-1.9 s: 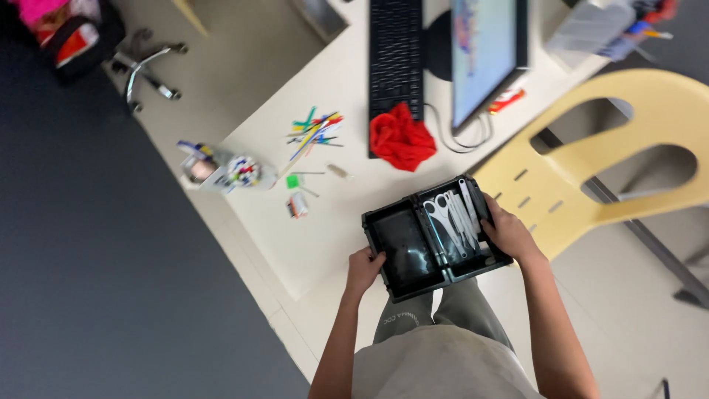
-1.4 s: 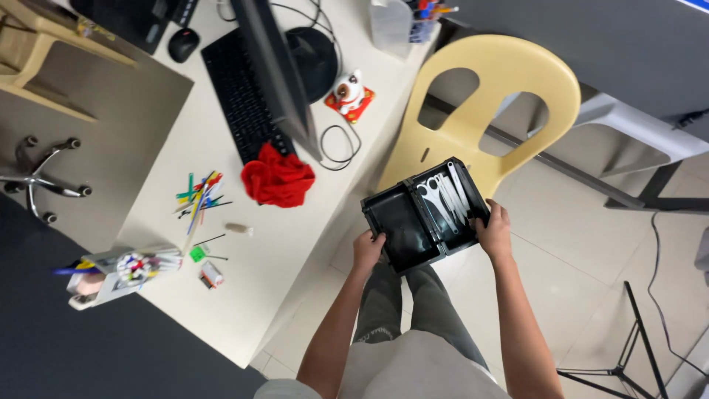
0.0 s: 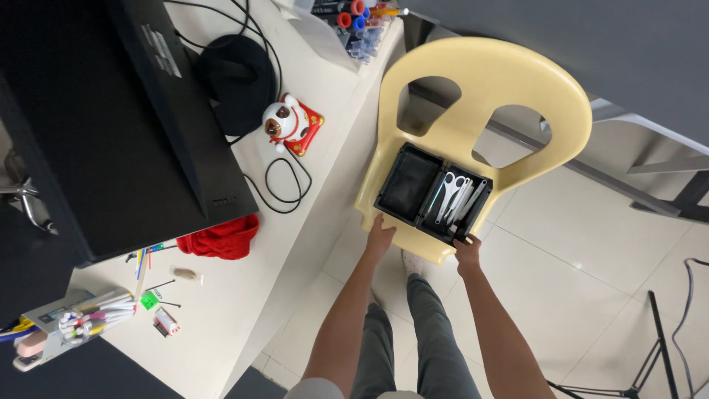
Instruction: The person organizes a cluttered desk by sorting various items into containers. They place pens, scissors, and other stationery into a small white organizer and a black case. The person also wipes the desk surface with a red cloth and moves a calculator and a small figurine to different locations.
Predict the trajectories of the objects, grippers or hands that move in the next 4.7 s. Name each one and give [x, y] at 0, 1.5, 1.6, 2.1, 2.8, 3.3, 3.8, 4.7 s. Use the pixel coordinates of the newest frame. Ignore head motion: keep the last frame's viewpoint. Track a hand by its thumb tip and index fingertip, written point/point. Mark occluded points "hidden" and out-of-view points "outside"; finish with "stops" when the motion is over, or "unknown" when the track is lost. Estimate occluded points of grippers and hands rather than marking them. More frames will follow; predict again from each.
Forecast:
red cloth: [222, 237] [238, 264] [243, 278] [220, 298] [167, 279] [102, 254] [170, 255] [185, 321]
bunch of colorful pens and fasteners: [146, 258] [146, 258] [146, 258] [130, 245] [169, 284] [158, 317] [174, 307] [205, 286]
small green sharpener: [148, 299] [148, 299] [148, 299] [148, 299] [148, 299] [148, 304] [165, 299] [179, 300]
left hand: [395, 227]/[381, 211] [170, 349]/[170, 337] [167, 349]/[166, 338] [157, 266]/[126, 251] [186, 290]/[168, 271] [142, 329]/[111, 323] [158, 323]/[128, 311] [152, 359]/[142, 352]
right hand: [454, 241]/[467, 235] [225, 297]/[213, 273] [226, 310]/[216, 286] [196, 319]/[186, 299] [123, 315]/[106, 296] [66, 291]/[31, 280] [143, 286]/[130, 288] [134, 350]/[125, 335]

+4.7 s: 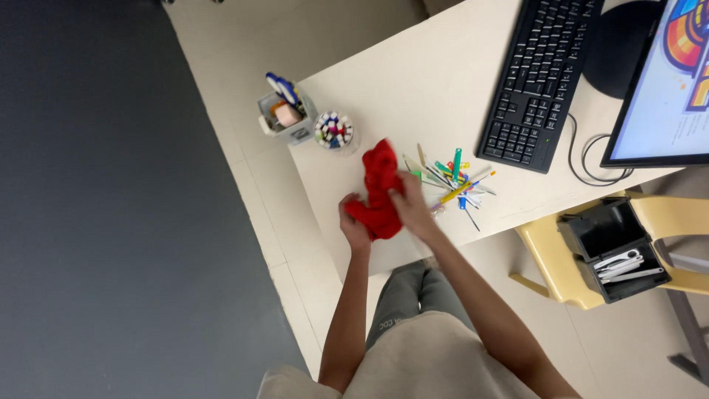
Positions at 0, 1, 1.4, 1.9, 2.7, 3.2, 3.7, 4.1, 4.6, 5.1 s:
red cloth: [379, 194] [355, 219] [362, 204] stops
white organizer with blue scissors: [287, 114] [287, 114] [289, 115] [294, 115] [402, 132] [640, 245] outside outside outside outside
clear cup of markers: [335, 131] [335, 131] [334, 134] [360, 157] [376, 155] stops
left hand: [360, 206]/[354, 194] [343, 238]/[341, 231] [303, 152]/[264, 130] [294, 137]/[252, 91] [404, 162]/[379, 103] [640, 270]/[674, 216] outside outside outside outside
right hand: [392, 192]/[397, 173] [338, 206]/[336, 170] [329, 162]/[327, 111] [356, 184]/[349, 137] [430, 153]/[447, 124] [673, 267]/[663, 261] outside outside outside outside

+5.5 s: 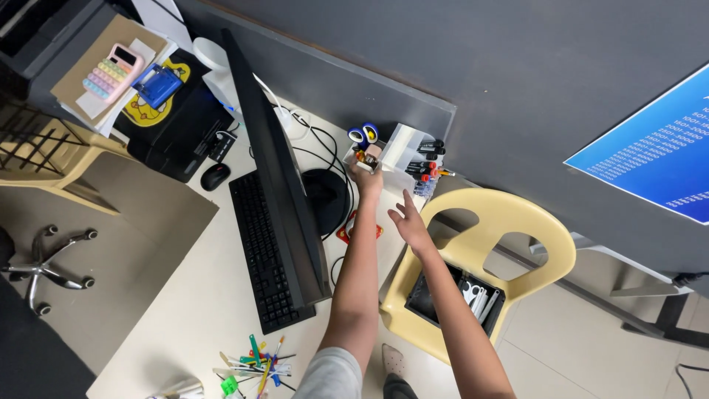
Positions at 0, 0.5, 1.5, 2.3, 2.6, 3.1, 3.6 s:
red cloth: outside outside outside outside outside [182, 397] [173, 359]
left hand: [379, 170]/[350, 158] [386, 217]/[365, 193] outside outside outside outside outside
right hand: [389, 212]/[406, 189] [395, 245]/[405, 219] outside outside outside outside/[161, 398] [144, 374]/[156, 358]

